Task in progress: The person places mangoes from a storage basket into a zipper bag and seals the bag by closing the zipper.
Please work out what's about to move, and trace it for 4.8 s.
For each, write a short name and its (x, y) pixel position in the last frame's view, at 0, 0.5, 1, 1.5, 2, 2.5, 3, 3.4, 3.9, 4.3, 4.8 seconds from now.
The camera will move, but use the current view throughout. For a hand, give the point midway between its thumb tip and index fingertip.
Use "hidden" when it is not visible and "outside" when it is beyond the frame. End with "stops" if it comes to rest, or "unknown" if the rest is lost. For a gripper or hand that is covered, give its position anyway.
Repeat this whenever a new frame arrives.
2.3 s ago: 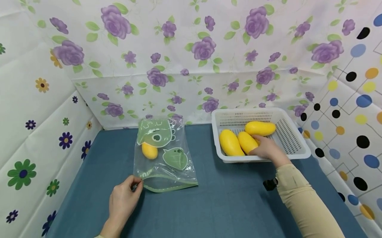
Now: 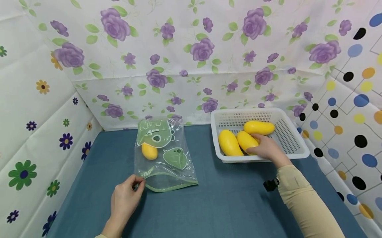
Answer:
yellow mango: (248, 142) (248, 142) (248, 140) (246, 135) (235, 138) (223, 145) (210, 157) (205, 163) (196, 171) (185, 186) (177, 189)
right hand: (245, 141) (245, 139) (245, 137) (243, 133) (233, 138) (222, 147) (209, 160) (204, 164) (196, 173) (185, 185) (176, 188)

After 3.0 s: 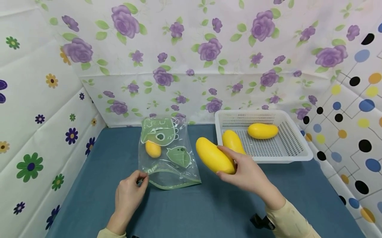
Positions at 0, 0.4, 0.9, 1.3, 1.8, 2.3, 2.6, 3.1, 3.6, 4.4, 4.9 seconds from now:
yellow mango: (215, 157) (210, 162) (201, 169) (190, 184) (182, 187) (179, 182) (176, 181) (171, 174) (170, 163) (171, 145) (173, 142)
right hand: (214, 159) (209, 163) (201, 171) (190, 184) (181, 186) (176, 182) (173, 186) (169, 187) (165, 174) (164, 161) (163, 160)

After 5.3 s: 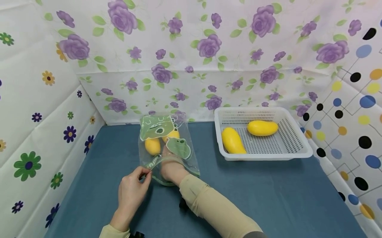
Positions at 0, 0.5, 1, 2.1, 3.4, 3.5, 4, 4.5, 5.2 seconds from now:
right hand: (163, 154) (160, 163) (165, 176) (193, 159) (228, 132) stops

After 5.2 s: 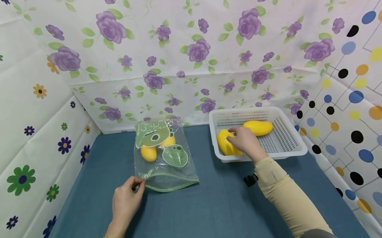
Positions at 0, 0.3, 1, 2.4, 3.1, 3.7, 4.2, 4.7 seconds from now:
left hand: (144, 180) (144, 180) (144, 181) (145, 183) (145, 187) (143, 189) stops

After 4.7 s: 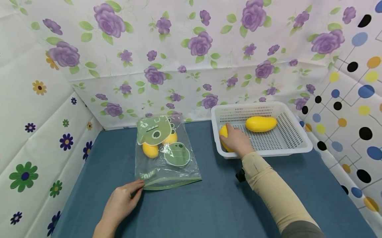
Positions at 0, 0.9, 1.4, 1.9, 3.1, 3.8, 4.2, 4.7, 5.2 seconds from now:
yellow mango: (229, 139) (229, 139) (229, 138) (229, 136) (228, 132) (230, 130) (231, 130) (232, 127) (237, 126)
right hand: (221, 128) (224, 129) (224, 130) (224, 128) (224, 126) (225, 124) (226, 123) (227, 124) (232, 124)

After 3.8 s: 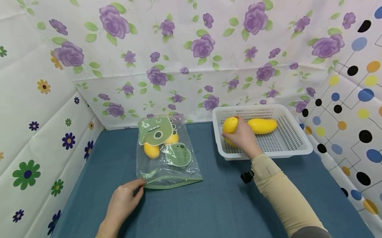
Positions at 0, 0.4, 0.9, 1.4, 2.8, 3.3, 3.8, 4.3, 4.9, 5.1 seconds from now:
yellow mango: (231, 131) (232, 131) (233, 129) (238, 127) (195, 162) (181, 179) (177, 187) (176, 183) (168, 177) (167, 175)
right hand: (226, 125) (227, 125) (228, 125) (234, 126) (193, 166) (180, 183) (176, 191) (174, 187) (173, 183) (172, 182)

